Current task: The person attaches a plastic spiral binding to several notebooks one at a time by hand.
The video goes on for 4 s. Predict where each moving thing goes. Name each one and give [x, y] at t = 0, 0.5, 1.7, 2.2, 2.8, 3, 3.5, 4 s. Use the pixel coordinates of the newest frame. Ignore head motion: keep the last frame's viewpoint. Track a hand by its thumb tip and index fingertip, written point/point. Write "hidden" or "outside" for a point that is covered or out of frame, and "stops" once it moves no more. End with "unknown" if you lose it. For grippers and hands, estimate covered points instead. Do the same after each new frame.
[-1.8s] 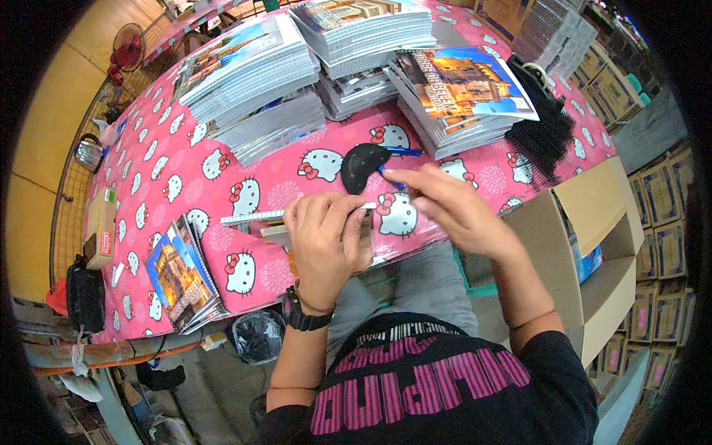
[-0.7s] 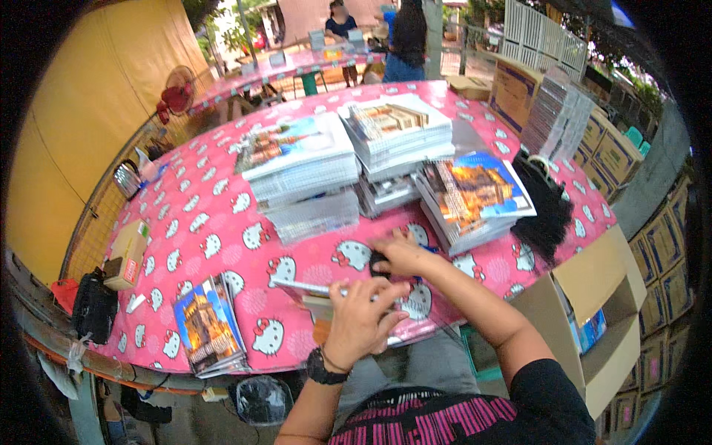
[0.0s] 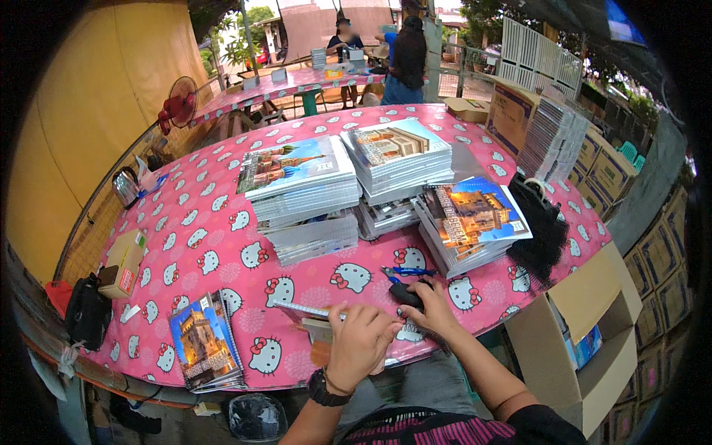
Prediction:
black curved rubber pad: [406, 296] [402, 285] [377, 289] [362, 292] [337, 283] [327, 287] [324, 284] [351, 280]
notebook with blue castle cover: [325, 316] [319, 316] [347, 317] [342, 321] [346, 315] [347, 315] [347, 312] [357, 314]
black plastic spiral coil: [441, 329] [441, 329] [417, 324] [383, 325] [351, 319] [342, 319] [336, 313] hidden
left hand: [399, 330]/[394, 317] [389, 328]/[387, 316] [353, 321]/[325, 285] [322, 318]/[258, 293] [300, 306]/[280, 285] [300, 305]/[280, 285] [299, 307]/[280, 288] [347, 306]/[338, 293]
right hand: [405, 310]/[411, 292] [412, 293]/[406, 284] [385, 303]/[379, 291] [371, 301]/[362, 292] [345, 293]/[339, 287] [341, 290]/[333, 284] [330, 294]/[325, 287] [355, 308]/[353, 288]

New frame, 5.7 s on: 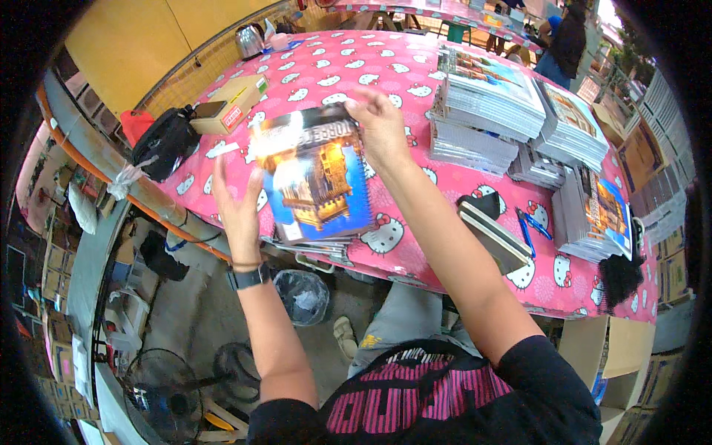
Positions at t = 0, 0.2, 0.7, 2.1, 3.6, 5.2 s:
notebook with blue castle cover: [313, 175] [320, 190] [316, 203] [308, 202] [310, 192] [310, 192]
black plastic spiral coil: hidden [360, 199] [352, 217] [340, 218] [335, 200] [335, 200]
small stack of spiral-bound notebooks: [317, 245] [317, 245] [314, 199] stops
left hand: [259, 171]/[233, 155] [278, 224]/[272, 212] [254, 222]/[264, 219] [254, 215]/[260, 206] unknown
right hand: [344, 115]/[346, 105] [359, 146]/[366, 141] [353, 151]/[350, 156] [347, 153]/[343, 158] unknown

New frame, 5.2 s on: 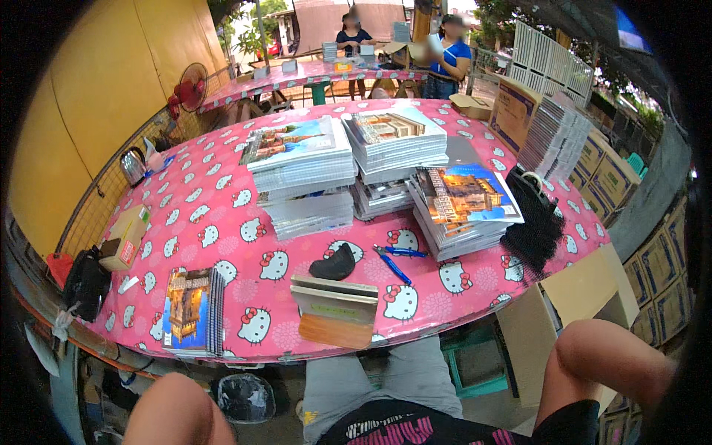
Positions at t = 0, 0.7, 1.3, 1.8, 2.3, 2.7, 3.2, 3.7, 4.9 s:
notebook with blue castle cover: [468, 195] [468, 195] [468, 195] [468, 195] [468, 195] [468, 195] [468, 195] [461, 195] [362, 282]
left hand: outside [292, 365]/[296, 362] [289, 356]/[295, 353] [299, 341]/[303, 338] [305, 337]/[308, 335] [307, 340]/[309, 338] [309, 373]/[312, 366] [323, 307]/[301, 272] [314, 285]/[308, 272]

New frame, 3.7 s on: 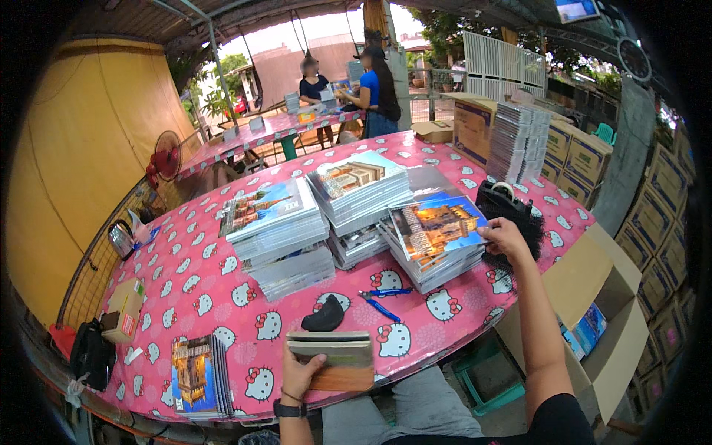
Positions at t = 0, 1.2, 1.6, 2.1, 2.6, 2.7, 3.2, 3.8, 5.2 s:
notebook with blue castle cover: [439, 226] [358, 329] [349, 340] [347, 339] [333, 340] [327, 347] [333, 348] [348, 345] [335, 345]
left hand: [325, 357]/[300, 328] [311, 339]/[303, 328] [306, 342]/[296, 331] [295, 342]/[288, 332] [283, 332]/[280, 323] [279, 333]/[276, 324] [281, 331]/[290, 332] [281, 329]/[290, 317] [402, 331]/[387, 320]
right hand: [479, 229]/[488, 228] [402, 335]/[399, 329] [402, 338]/[398, 330] [397, 348]/[395, 333] [373, 325]/[371, 312] [407, 316]/[405, 301] [500, 246]/[506, 233] [528, 208]/[534, 203] [413, 330]/[405, 318]

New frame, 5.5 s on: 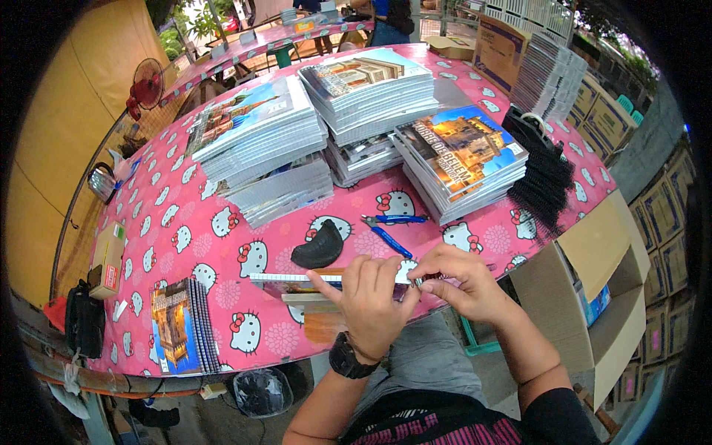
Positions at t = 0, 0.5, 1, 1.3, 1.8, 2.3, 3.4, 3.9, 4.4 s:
black curved rubber pad: [319, 247] [319, 247] [319, 247] [319, 247] [319, 247] [332, 247] [398, 235] [384, 233] [409, 252]
notebook with blue castle cover: [328, 281] [318, 281] [319, 287] [315, 289] [327, 278] [324, 274] [360, 259] stops
black plastic spiral coil: [428, 284] [424, 290] [411, 294] [410, 297] [437, 297] hidden [435, 299] stops
left hand: [410, 282]/[399, 266] [402, 297]/[394, 282] [385, 305]/[389, 299] [389, 298]/[389, 289] [406, 300]/[404, 287] [407, 301]/[408, 283] [313, 364]/[315, 360] [324, 373]/[316, 373] [253, 373]/[247, 371]
right hand: [424, 286]/[413, 272] [420, 288]/[410, 278] [421, 296]/[408, 287] [421, 301]/[407, 286] [406, 262]/[388, 244] [349, 234]/[344, 226] [416, 244]/[416, 224] [412, 244]/[407, 228] [440, 243]/[416, 232]

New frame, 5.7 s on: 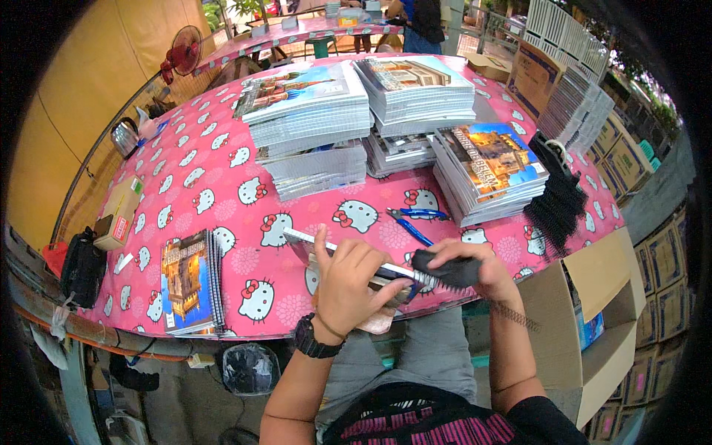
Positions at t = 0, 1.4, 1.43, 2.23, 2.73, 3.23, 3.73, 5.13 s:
black curved rubber pad: [447, 268] [411, 246] [412, 247] [380, 240] [368, 242] [346, 232] [334, 222] hidden
notebook with blue castle cover: [350, 261] [353, 253] [353, 253] [349, 256] [362, 262] [375, 263] [376, 262] [291, 242]
black plastic spiral coil: [473, 298] [459, 284] [459, 284] [441, 282] [417, 270] [405, 263] [385, 255] [278, 212]
left hand: [405, 282]/[387, 264] [226, 321]/[180, 296] [227, 317]/[181, 293] [340, 259]/[276, 219] [334, 249]/[287, 221] [327, 244]/[299, 216] [327, 247]/[299, 219] [203, 257]/[200, 249]
right hand: [460, 269]/[431, 259] [455, 248]/[414, 238] [457, 249]/[414, 239] [403, 246]/[382, 240] [388, 230]/[374, 229] [370, 226]/[365, 221] [353, 221]/[345, 222] [421, 232]/[433, 200]

